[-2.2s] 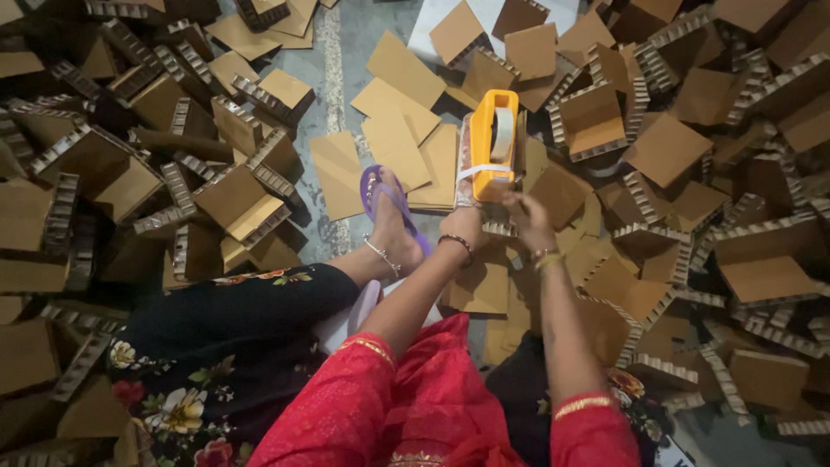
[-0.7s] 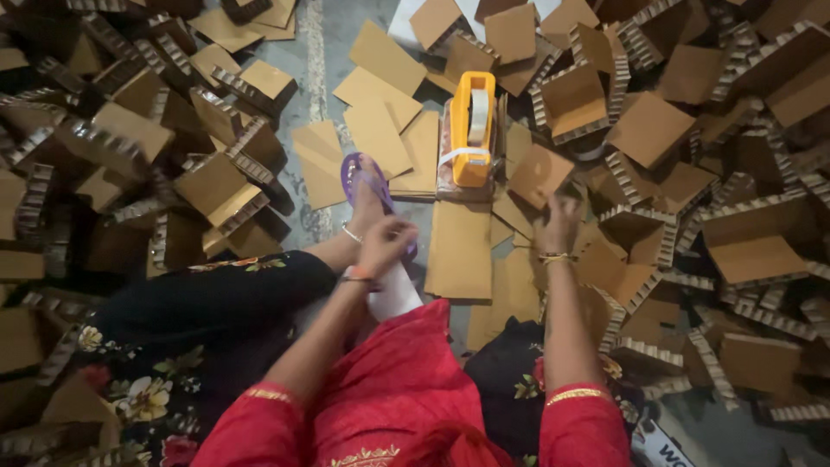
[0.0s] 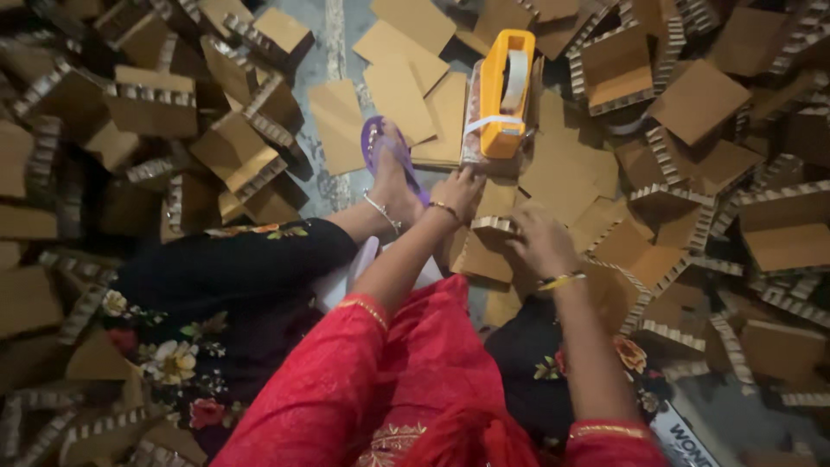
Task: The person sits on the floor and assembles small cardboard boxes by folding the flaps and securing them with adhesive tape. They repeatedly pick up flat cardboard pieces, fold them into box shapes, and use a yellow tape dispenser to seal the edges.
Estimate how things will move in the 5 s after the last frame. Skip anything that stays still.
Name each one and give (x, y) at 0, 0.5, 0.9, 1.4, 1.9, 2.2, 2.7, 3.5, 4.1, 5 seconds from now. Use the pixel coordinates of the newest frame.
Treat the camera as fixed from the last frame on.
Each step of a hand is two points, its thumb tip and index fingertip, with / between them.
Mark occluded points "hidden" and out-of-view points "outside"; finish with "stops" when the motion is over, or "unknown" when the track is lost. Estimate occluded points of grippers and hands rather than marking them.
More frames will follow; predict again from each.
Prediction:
folded honeycomb cardboard corner piece: (490, 246) (481, 246) (470, 249) (473, 249) (476, 245) (480, 247) (484, 243) (489, 210) (487, 205) (494, 197)
flat tan cardboard sheet: hidden hidden (552, 231) (552, 231) (560, 220) (483, 238) hidden hidden hidden hidden
left hand: (475, 196)/(479, 182) (480, 189)/(481, 181) (468, 194)/(469, 189) (459, 242)/(474, 223) (458, 238)/(471, 219) (463, 236)/(473, 219) (462, 238)/(475, 218) (467, 193)/(473, 186) (466, 182)/(468, 186) (465, 181)/(468, 183)
right hand: (516, 242)/(514, 216) (501, 240)/(490, 222) (493, 237)/(479, 199) (501, 230)/(504, 212) (565, 223)/(575, 216) (501, 251)/(507, 242) (491, 248)/(513, 234) (494, 216)/(504, 198) (513, 113)/(519, 121) (498, 190)/(515, 173)

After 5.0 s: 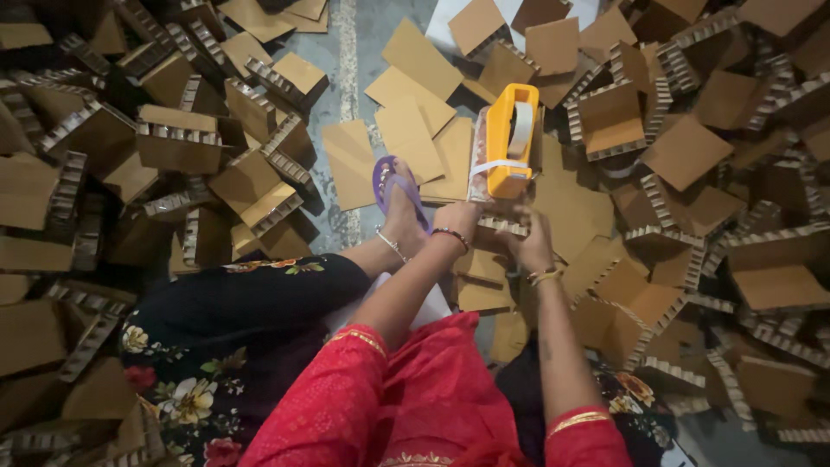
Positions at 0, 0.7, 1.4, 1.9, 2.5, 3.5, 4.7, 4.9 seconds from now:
folded honeycomb cardboard corner piece: (498, 236) (499, 271) (464, 243) (488, 253) (493, 250) (495, 246) (486, 282) (492, 270)
left hand: (469, 220)/(471, 221) (476, 272)/(492, 255) (461, 257)/(463, 264) (485, 259)/(470, 241) (469, 238)/(474, 230) (476, 229)/(479, 226) (466, 267)/(483, 249) (483, 247)/(499, 224)
right hand: (502, 229)/(517, 212) (508, 252)/(512, 234) (480, 254)/(501, 224) (509, 252)/(507, 229) (510, 234)/(511, 220) (493, 253)/(505, 259) (512, 265)/(517, 246) (500, 259)/(504, 239)

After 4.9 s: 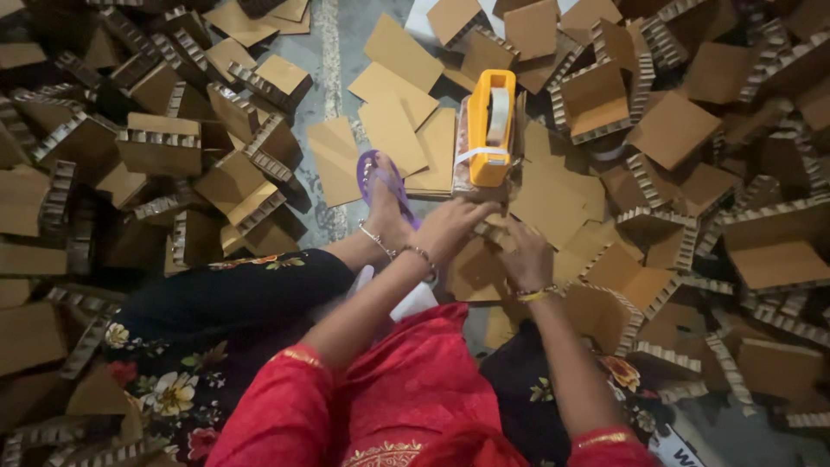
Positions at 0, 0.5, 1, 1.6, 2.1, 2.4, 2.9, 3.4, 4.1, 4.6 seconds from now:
folded honeycomb cardboard corner piece: (485, 253) (496, 228) (495, 221) (500, 227) (490, 234) (487, 259) (299, 133) hidden hidden hidden
folded honeycomb cardboard corner piece: (659, 236) (659, 236) (659, 236) (659, 236) (659, 236) (659, 236) (657, 230) (512, 234) (526, 243) (552, 224)
stack of flat tan cardboard sheets: (475, 263) (475, 263) (475, 263) (475, 263) (475, 263) (475, 263) (475, 263) (475, 263) (480, 252) (489, 251)
left hand: (475, 231)/(490, 207) (482, 212)/(490, 202) (480, 212)/(485, 200) (479, 214)/(484, 199) (469, 227)/(477, 214) (471, 253)/(475, 243) (274, 161)/(272, 134) (438, 218)/(438, 207) (473, 234)/(459, 212) (477, 240)/(473, 224)
right hand: (493, 242)/(495, 221) (516, 180)/(513, 178) (512, 165)/(508, 180) (506, 224)/(519, 211) (491, 202)/(493, 200) (494, 235)/(500, 226) (648, 246)/(669, 235) (547, 266)/(543, 246) (535, 235)/(558, 216) (575, 255)/(554, 230)

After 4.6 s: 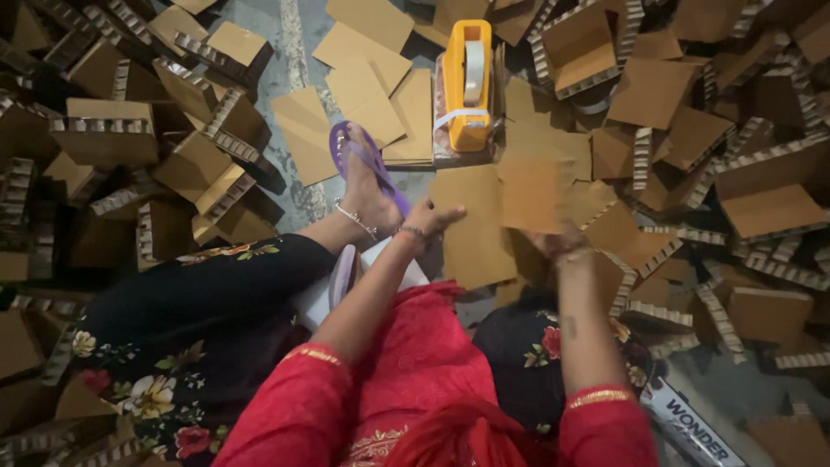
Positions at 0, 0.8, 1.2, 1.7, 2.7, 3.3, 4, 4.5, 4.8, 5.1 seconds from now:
folded honeycomb cardboard corner piece: (534, 195) (590, 170) (579, 182) (575, 188) (469, 234) (455, 240) (458, 236) (455, 232) (450, 234) (439, 239)
stack of flat tan cardboard sheets: (472, 227) (476, 216) (473, 216) (484, 212) (457, 210) (465, 207) (444, 210) stops
flat tan cardboard sheet: (543, 158) (543, 158) (543, 158) (543, 158) (543, 158) (543, 158) (541, 150) (521, 174) (461, 220) (449, 228)
left hand: (462, 214)/(457, 197) (464, 238)/(463, 204) (467, 239)/(473, 225) (478, 256)/(488, 254) (441, 205)/(427, 182) (444, 179)/(440, 172) (437, 229)/(451, 207) stops
right hand: (563, 223)/(540, 198) (609, 180)/(601, 172) (601, 185)/(630, 178) (543, 209)/(541, 196) (501, 227)/(500, 205) (478, 226)/(469, 204) (529, 181)/(549, 155) (541, 194)/(542, 184) (490, 231)/(481, 222) (462, 238)/(465, 219)

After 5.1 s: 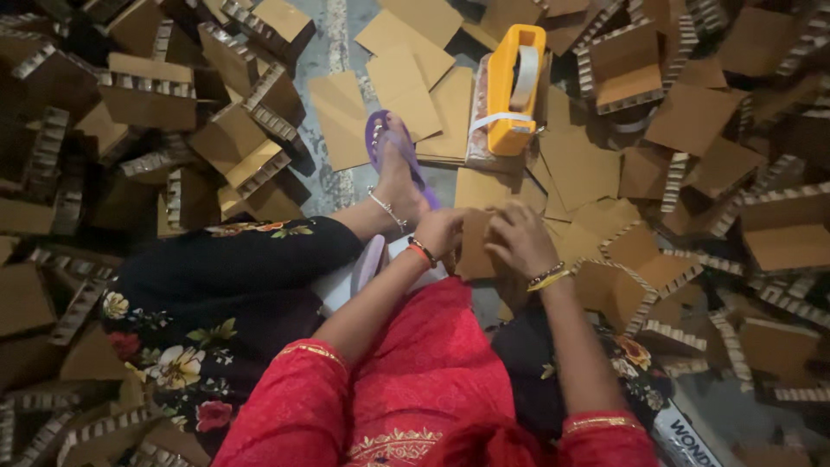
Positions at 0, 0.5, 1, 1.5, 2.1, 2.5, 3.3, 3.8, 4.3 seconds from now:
folded honeycomb cardboard corner piece: (477, 244) (478, 236) (486, 237) (496, 203) (498, 198) (499, 200) (510, 224) (481, 222) (483, 208)
left hand: (467, 232)/(479, 212) (473, 237)/(482, 209) (462, 239)/(478, 212) (471, 189)/(474, 186) (474, 201)/(475, 189) (477, 180)/(476, 175) (488, 210)/(492, 205) (458, 231)/(469, 204) (489, 257)/(490, 252)
right hand: (489, 245)/(495, 227) (480, 239)/(486, 231) (504, 235)/(511, 205) (502, 207)/(510, 186) (532, 124)/(524, 130) (498, 204)/(508, 214) (518, 192)/(514, 194) (525, 200)/(513, 206) (497, 206)/(517, 177)

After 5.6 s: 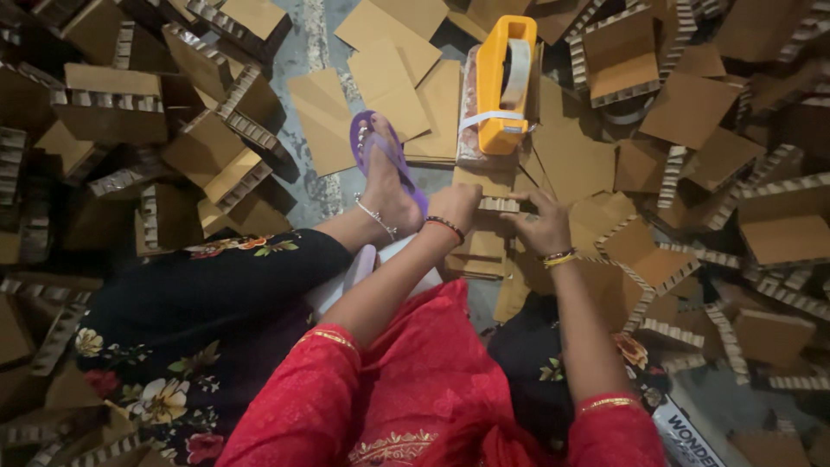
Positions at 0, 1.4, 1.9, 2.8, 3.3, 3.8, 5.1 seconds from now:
folded honeycomb cardboard corner piece: (494, 218) (493, 200) (493, 206) (488, 239) (480, 252) (496, 220) (498, 207)
left hand: (472, 200)/(474, 198) (472, 186)/(474, 183) (478, 190)/(476, 184) (473, 235)/(478, 223) (466, 234)/(481, 214) (492, 210)/(497, 179) (481, 196)/(482, 179)
right hand: (505, 216)/(513, 195) (528, 119)/(524, 127) (494, 209)/(512, 218) (501, 218)/(507, 202) (480, 245)/(492, 212) (504, 223)/(510, 203) (502, 213)/(508, 233)

